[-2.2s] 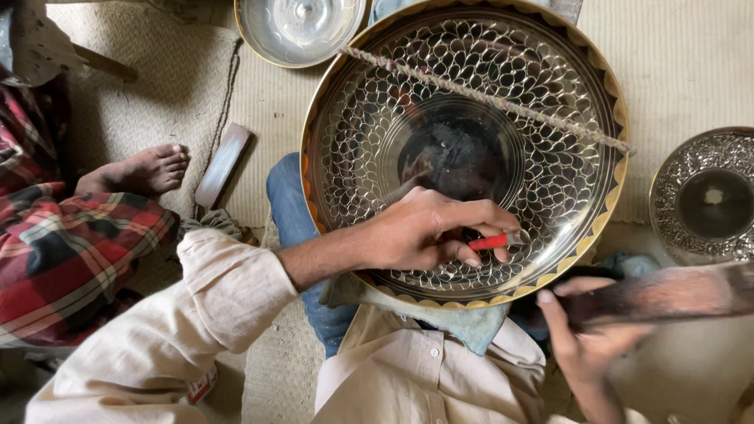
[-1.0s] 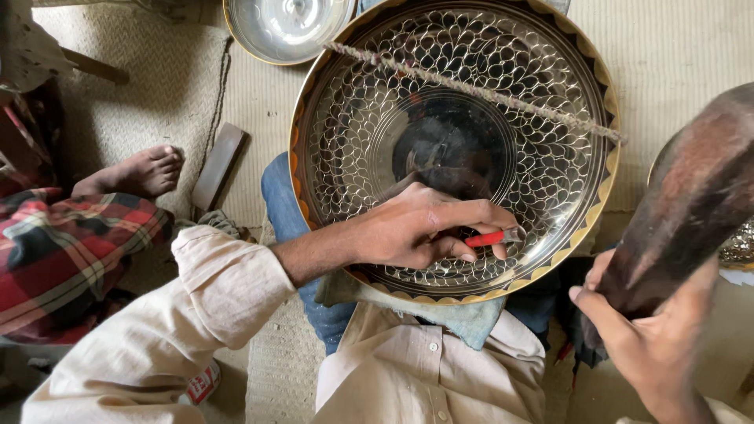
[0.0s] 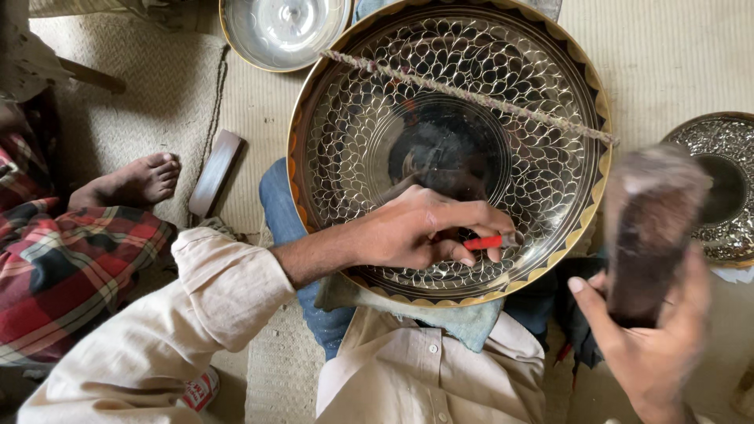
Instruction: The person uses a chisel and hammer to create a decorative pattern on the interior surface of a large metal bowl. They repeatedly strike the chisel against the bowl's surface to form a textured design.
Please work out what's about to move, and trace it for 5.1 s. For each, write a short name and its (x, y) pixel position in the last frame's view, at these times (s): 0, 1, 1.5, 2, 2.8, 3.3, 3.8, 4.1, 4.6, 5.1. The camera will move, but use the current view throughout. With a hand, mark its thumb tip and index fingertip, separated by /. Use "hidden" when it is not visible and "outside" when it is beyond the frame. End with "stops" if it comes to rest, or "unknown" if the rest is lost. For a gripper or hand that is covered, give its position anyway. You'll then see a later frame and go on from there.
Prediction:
red-handled metal chisel: (488, 243) (487, 244) (491, 247) (495, 247) (482, 219) (495, 245) (497, 245) (492, 248) (499, 246) (501, 243)
dark wooden mallet block: (648, 236) (547, 239) (569, 235) (663, 232) (649, 249) (688, 303) (625, 227) (555, 237) (602, 222) (683, 201)
left hand: (457, 251)/(510, 226) (461, 253)/(519, 226) (458, 256)/(516, 229) (469, 259)/(522, 229) (476, 247)/(499, 199) (482, 268)/(513, 223) (482, 269)/(520, 223) (480, 268)/(519, 227) (483, 270)/(520, 227) (491, 272)/(523, 224)
right hand: (590, 298)/(675, 255) (593, 293)/(606, 241) (591, 289)/(625, 228) (586, 282)/(627, 247) (561, 291)/(595, 279) (618, 300)/(647, 309) (587, 286)/(621, 247) (596, 288)/(611, 229) (591, 282)/(642, 206) (598, 272)/(660, 209)

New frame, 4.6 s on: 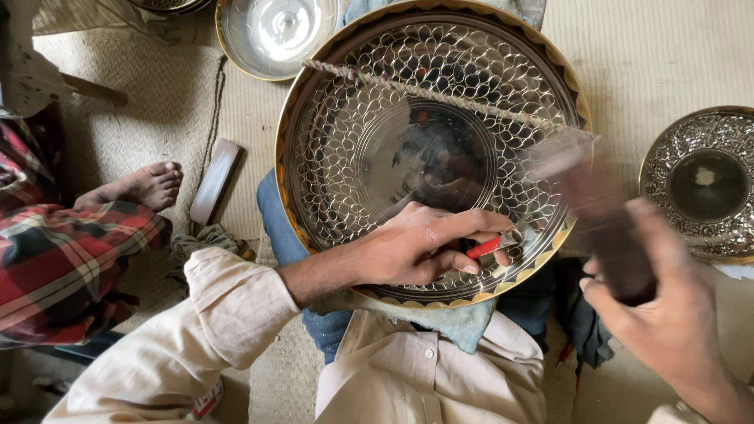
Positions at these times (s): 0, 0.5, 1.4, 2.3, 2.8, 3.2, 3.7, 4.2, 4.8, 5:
red-handled metal chisel: (489, 245) (491, 242) (480, 235) (478, 230) (480, 229) (480, 228) (473, 233) (478, 233) (474, 237) (471, 241)
dark wooden mallet block: (596, 218) (674, 194) (665, 254) (606, 208) (612, 182) (640, 164) (537, 220) (606, 208) (563, 241) (558, 246)
left hand: (475, 270)/(510, 225) (481, 272)/(512, 222) (470, 253)/(497, 212) (467, 253)/(489, 211) (468, 253)/(494, 213) (467, 252)/(492, 210) (466, 252)/(492, 209) (466, 253)/(495, 212) (459, 252)/(489, 217) (464, 255)/(485, 223)
right hand: (587, 279)/(635, 200) (592, 268)/(651, 203) (585, 284)/(668, 257) (614, 273)/(668, 216) (583, 255)/(620, 195) (584, 261)/(648, 171) (595, 269)/(588, 209) (596, 274)/(643, 189) (626, 294)/(622, 224) (619, 288)/(618, 227)

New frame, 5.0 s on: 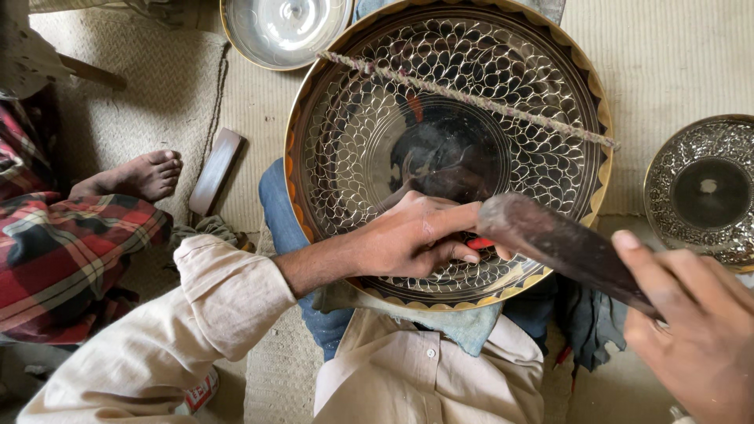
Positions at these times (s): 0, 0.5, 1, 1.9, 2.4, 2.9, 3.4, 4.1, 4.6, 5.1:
red-handled metal chisel: (481, 243) (480, 220) (479, 212) (481, 205) (487, 218) (489, 217) (487, 220) stops
dark wooden mallet block: (565, 250) (599, 230) (595, 200) (687, 165) (684, 190) (704, 197) (573, 210) (560, 205) (568, 201) (626, 170)
left hand: (472, 256)/(496, 224) (465, 233)/(487, 195) (467, 230)/(493, 190) (471, 225)/(490, 182) (472, 230)/(499, 196) (476, 233)/(501, 197) (467, 232)/(503, 193) (468, 233)/(497, 194) stops
right hand: (625, 295)/(630, 234) (621, 272)/(665, 215) (637, 246)/(668, 190) (630, 253)/(646, 244) (625, 276)/(663, 232) (639, 255)/(650, 255) (624, 265)/(633, 199) (610, 261)/(622, 188) (618, 257)/(635, 184) (613, 256)/(639, 177)

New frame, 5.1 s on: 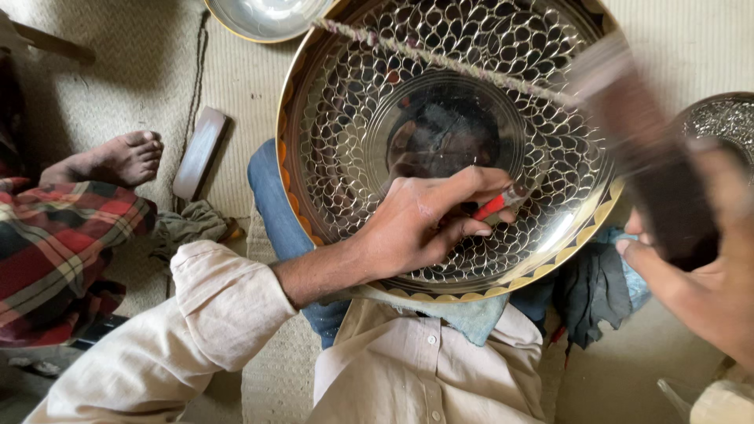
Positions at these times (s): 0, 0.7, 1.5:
dark wooden mallet block: (646, 153) (662, 147) (590, 179)
left hand: (478, 220)/(506, 178) (479, 223)/(508, 183) (472, 226)/(497, 193)
right hand: (627, 244)/(660, 160) (620, 243)/(696, 134) (619, 244)/(647, 158)

